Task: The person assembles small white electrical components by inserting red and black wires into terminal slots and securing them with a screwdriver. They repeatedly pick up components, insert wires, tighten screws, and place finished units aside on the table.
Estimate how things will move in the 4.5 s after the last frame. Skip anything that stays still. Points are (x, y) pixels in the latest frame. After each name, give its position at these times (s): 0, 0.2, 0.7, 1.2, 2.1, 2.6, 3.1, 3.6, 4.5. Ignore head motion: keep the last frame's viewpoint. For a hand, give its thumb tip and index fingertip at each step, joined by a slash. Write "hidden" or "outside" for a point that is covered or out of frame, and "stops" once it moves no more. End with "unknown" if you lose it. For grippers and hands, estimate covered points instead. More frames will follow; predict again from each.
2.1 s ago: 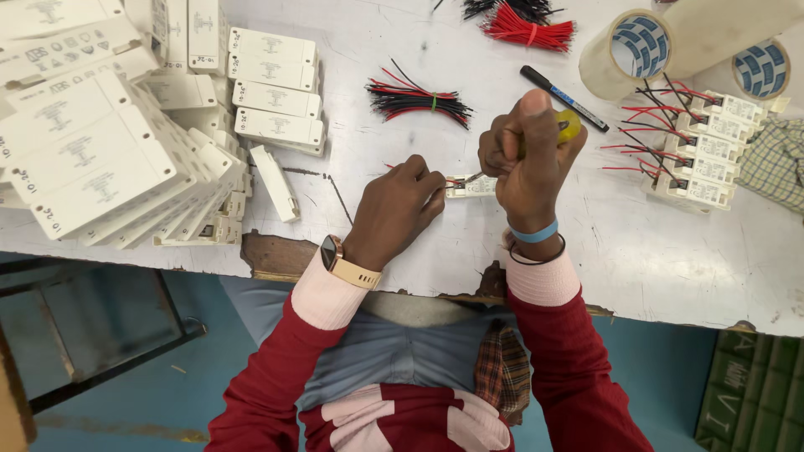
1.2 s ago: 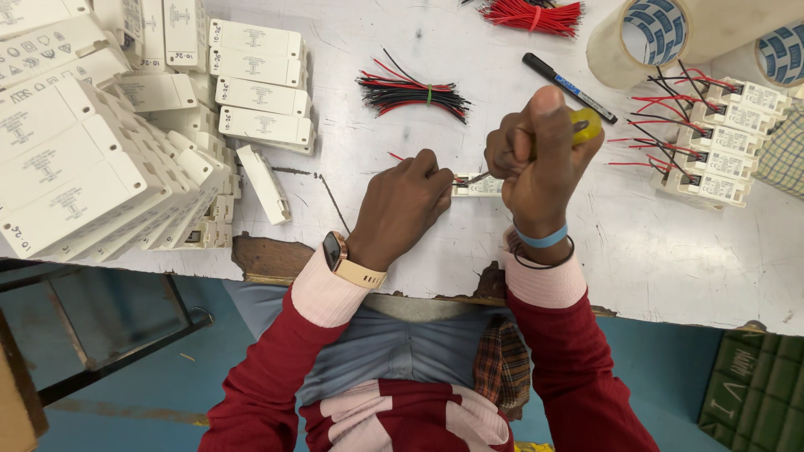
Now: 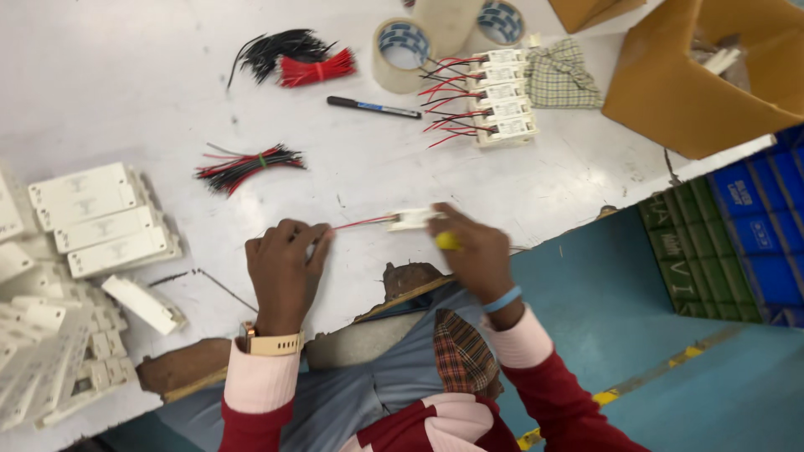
yellow-handled screwdriver: (460, 242) (531, 202) (547, 156) (535, 151) (530, 165) (441, 220) (435, 226) (455, 232) (446, 224)
small white electrical module: (416, 220) (500, 176) (518, 132) (517, 134) stops
bundle of red and black wires: (254, 163) (254, 163) (254, 163) (254, 163) (254, 163) (254, 163) (244, 171) (292, 181) (292, 181)
left hand: (328, 236)/(322, 230) (329, 236)/(324, 227) (329, 234)/(325, 221) (332, 236)/(328, 228) (328, 237)/(322, 232) (320, 242)/(317, 236) (256, 176)/(253, 154) (208, 139)/(177, 120) (74, 188)/(62, 179)
right hand: (432, 228)/(432, 223) (509, 187)/(511, 180) (530, 147)/(530, 126) (511, 136)/(522, 120) (503, 156)/(510, 138) (404, 212)/(419, 197) (400, 212)/(415, 198) (420, 217)/(433, 206) (413, 216)/(430, 195)

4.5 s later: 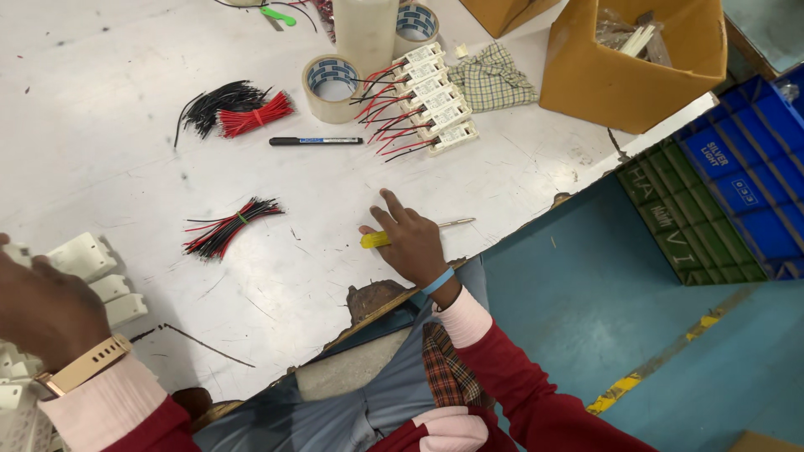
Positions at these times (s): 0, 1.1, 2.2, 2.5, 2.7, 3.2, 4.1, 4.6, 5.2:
yellow-handled screwdriver: (396, 235) (365, 259) (347, 258) (353, 255) (357, 254) (356, 241) (316, 192) (314, 196) (352, 163)
small white electrical module: hidden (297, 259) (301, 248) (310, 244) (310, 241) (305, 231) stops
small white electrical module: hidden (302, 282) (312, 267) (321, 261) (322, 259) (319, 246) stops
bundle of red and black wires: (234, 223) (234, 223) (239, 227) (250, 232) (249, 240) (254, 242) (251, 245) (232, 243) (232, 243)
short black wire: hidden hidden hidden hidden hidden hidden (283, 216) (264, 206) (262, 250)
left hand: (37, 268)/(25, 262) (277, 270)/(263, 250) (249, 229)/(232, 209) (260, 245)/(245, 223) (257, 249)/(249, 230) (264, 249)/(248, 230) (266, 250)/(249, 234) (257, 242)/(245, 224) (266, 254)/(260, 247)
right hand: (362, 234)/(375, 210) (332, 276)/(330, 234) (320, 280)/(316, 243) (326, 276)/(323, 240) (328, 269)/(321, 236) (331, 255)/(315, 222) (299, 213)/(298, 195) (291, 213)/(286, 198) (343, 163)/(337, 181)

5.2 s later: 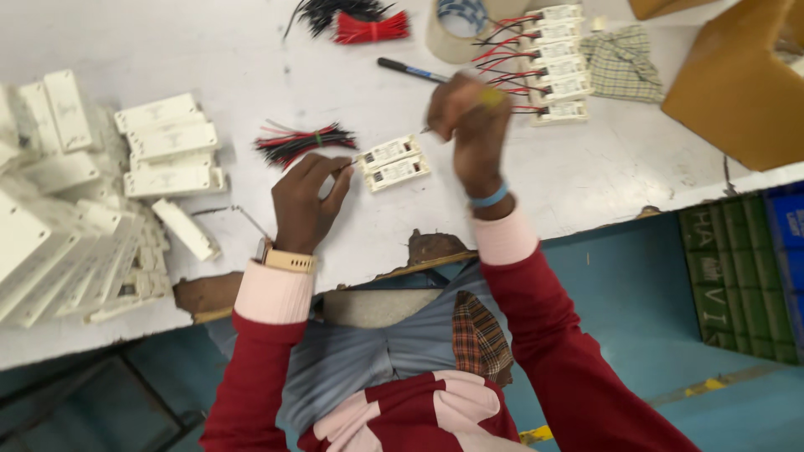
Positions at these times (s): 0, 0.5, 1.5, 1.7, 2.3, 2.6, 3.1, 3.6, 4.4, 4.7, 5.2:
yellow-handled screwdriver: (480, 103) (391, 88) (379, 108) (380, 101) (438, 90) (361, 121) (357, 128) (347, 128) (360, 140) (417, 90) (399, 102)
bundle of red and black wires: (308, 141) (308, 141) (308, 141) (308, 141) (307, 152) (309, 149) (307, 149) (305, 146) (292, 151) stops
short black wire: (345, 164) (335, 165) (343, 169) (345, 169) (317, 183) stops
short red wire: hidden hidden hidden hidden hidden hidden hidden hidden (331, 150) (342, 170) (348, 168)
left hand: (349, 170)/(345, 160) (341, 166)/(339, 158) (360, 176)/(353, 171) (361, 175)/(354, 171) (304, 150)/(299, 137) (300, 153)/(297, 146) (300, 155)/(298, 145) (301, 156)/(299, 145) (316, 160)/(318, 138) (340, 171)/(339, 145) (343, 173)/(339, 166)
right hand: (474, 100)/(452, 117) (403, 41)/(404, 99) (364, 94)/(392, 132) (372, 84)/(392, 126) (488, 52)/(445, 98) (325, 137)/(329, 121) (339, 143)/(329, 130) (335, 146)/(333, 129) (343, 152)/(339, 140) (446, 48)/(422, 96) (423, 60)/(408, 112)

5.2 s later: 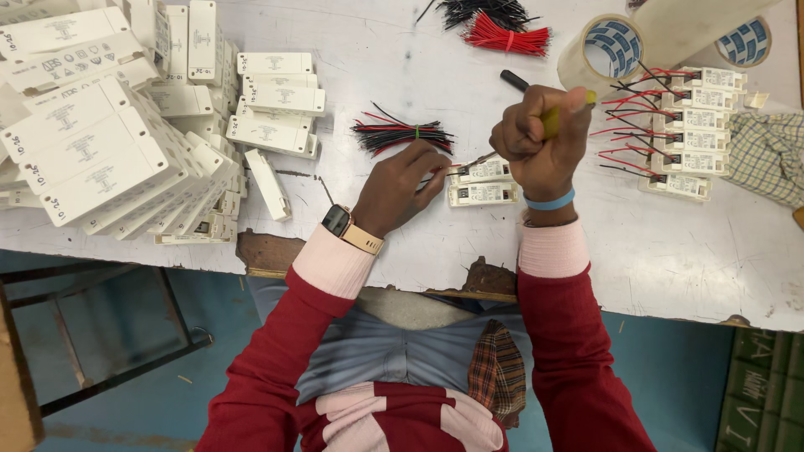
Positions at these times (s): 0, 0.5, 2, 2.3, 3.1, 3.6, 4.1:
yellow-handled screwdriver: (543, 128) (528, 128) (550, 108) (472, 138) (492, 171) (546, 158) (533, 161)
short red wire: (448, 168) (447, 170) (405, 175) stops
short black wire: hidden hidden hidden hidden (442, 178) (446, 197) (447, 197)
left hand: (443, 172)/(443, 164) (445, 177)/(444, 169) (399, 126)/(401, 111) (395, 132)/(399, 124) (450, 178)/(448, 166) (446, 204)/(446, 197) (444, 201)/(437, 198)
right hand: (594, 98)/(542, 140) (558, 108)/(521, 146) (510, 100)/(509, 103) (442, 145)/(446, 129) (461, 183)/(474, 172) (617, 136)/(547, 177) (574, 146)/(528, 183)

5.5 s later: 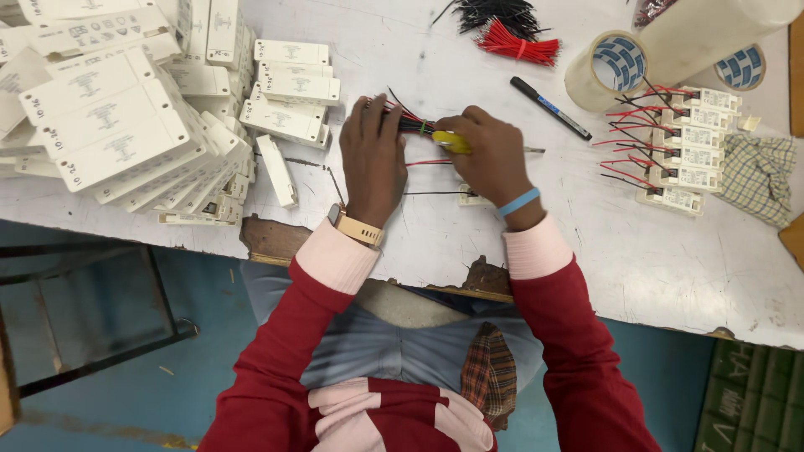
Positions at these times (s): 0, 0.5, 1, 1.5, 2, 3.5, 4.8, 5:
yellow-handled screwdriver: (471, 144) (466, 138) (518, 130) (467, 138) (467, 137) (606, 146) (557, 168) (544, 167)
left hand: (402, 137)/(399, 105) (404, 141)/(403, 126) (402, 141)/(399, 128) (395, 137)/(400, 130) (392, 148)/(406, 136) (461, 198)/(453, 198) stops
right hand: (447, 144)/(440, 126) (442, 145)/(442, 126) (484, 133)/(492, 124) (438, 141)/(445, 126) (439, 139)/(444, 124) (706, 142)/(613, 162) (630, 155)/(557, 185) (596, 158)/(541, 189)

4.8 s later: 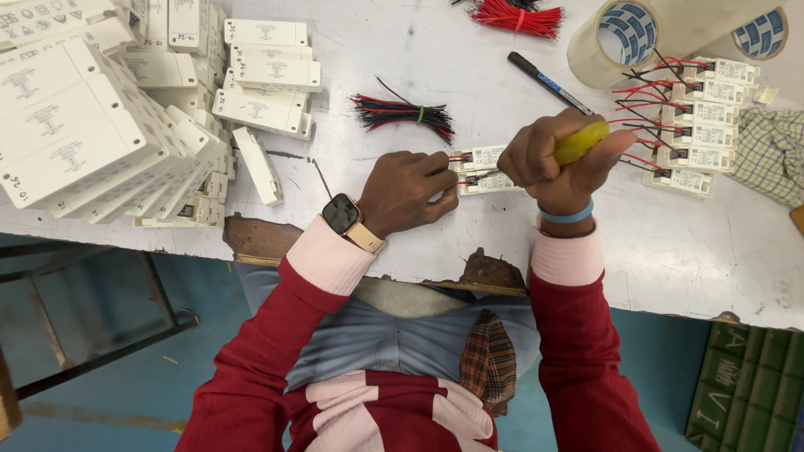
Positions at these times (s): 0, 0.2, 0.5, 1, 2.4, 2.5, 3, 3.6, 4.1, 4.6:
yellow-handled screwdriver: (559, 153) (545, 153) (546, 151) (551, 155) (550, 152) (552, 152) (567, 161) (537, 178) (564, 164) (564, 164)
small white electrical module: (484, 158) (484, 158) (484, 158) (484, 158) (484, 158) (484, 158) (500, 162) (487, 190) (512, 203) (682, 268)
small white electrical module: (489, 182) (489, 182) (489, 182) (489, 182) (495, 182) (493, 182) (509, 190) (503, 217) (527, 234) (679, 289)
short red wire: (451, 157) (451, 157) (451, 157) (451, 157) (451, 157) (451, 157) hidden hidden hidden (682, 254)
short red wire: (456, 181) (457, 180) (456, 180) (457, 182) hidden hidden hidden hidden hidden (632, 238)
left hand: (451, 188)/(445, 187) (451, 187)/(444, 186) (452, 188)/(446, 187) (453, 189)/(446, 187) (462, 192)/(464, 179) (466, 191)/(466, 179) (457, 162)/(461, 150) (473, 213)/(486, 165) (485, 229)/(511, 177) (497, 235)/(515, 209)
right hand: (642, 142)/(559, 172) (604, 146)/(541, 176) (610, 145)/(543, 174) (617, 151)/(544, 181) (609, 154)/(542, 176) (613, 156)/(544, 174) (517, 161)/(537, 159) (485, 170)/(504, 153) (492, 239)/(511, 204) (659, 289)/(671, 242)

